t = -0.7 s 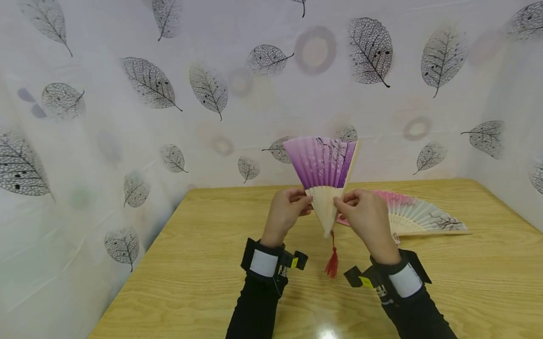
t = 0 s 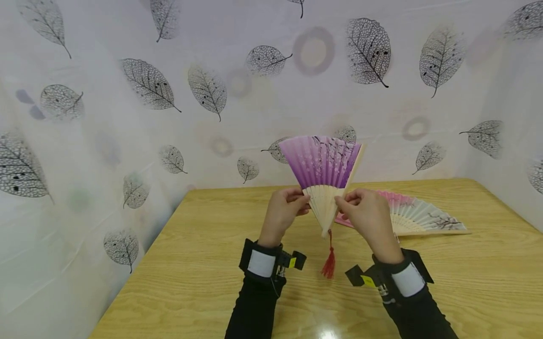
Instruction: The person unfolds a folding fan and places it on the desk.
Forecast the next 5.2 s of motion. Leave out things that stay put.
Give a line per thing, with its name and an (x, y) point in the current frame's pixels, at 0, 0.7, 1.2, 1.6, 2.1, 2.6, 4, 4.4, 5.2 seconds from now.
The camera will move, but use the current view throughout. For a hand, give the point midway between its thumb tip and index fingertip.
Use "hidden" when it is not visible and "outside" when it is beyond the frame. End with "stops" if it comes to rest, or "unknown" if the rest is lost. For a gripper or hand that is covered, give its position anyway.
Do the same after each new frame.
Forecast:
purple folding fan with red tassel: (322, 173) (323, 172) (323, 171) (324, 168) (324, 167) (324, 164) (322, 160) (321, 158) (319, 154)
left hand: (310, 195) (307, 193) (306, 192) (304, 189) (302, 190) (299, 187) (294, 187) (293, 186) (289, 183)
right hand: (340, 202) (342, 201) (343, 200) (343, 199) (342, 199) (342, 198) (344, 194) stops

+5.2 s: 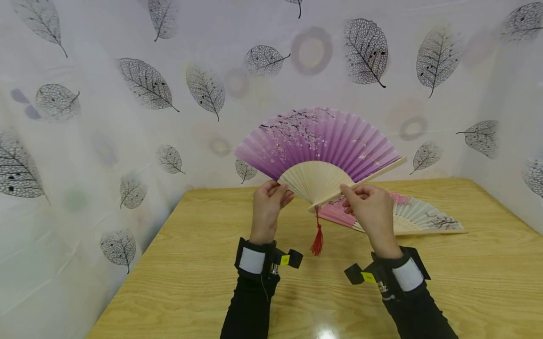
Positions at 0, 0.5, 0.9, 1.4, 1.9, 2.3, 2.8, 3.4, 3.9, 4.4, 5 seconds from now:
purple folding fan with red tassel: (317, 153) (317, 152) (316, 150) (315, 149) (315, 148) (315, 148) (313, 149) (309, 147) (306, 146) (299, 148) (249, 194)
left hand: (287, 183) (286, 182) (283, 180) (282, 180) (282, 179) (281, 180) (280, 180) (276, 181) (273, 180) (265, 181) (225, 206)
right hand: (342, 192) (342, 191) (342, 190) (342, 189) (343, 189) (342, 190) (341, 190) (339, 187) (337, 188) (331, 190) (292, 224)

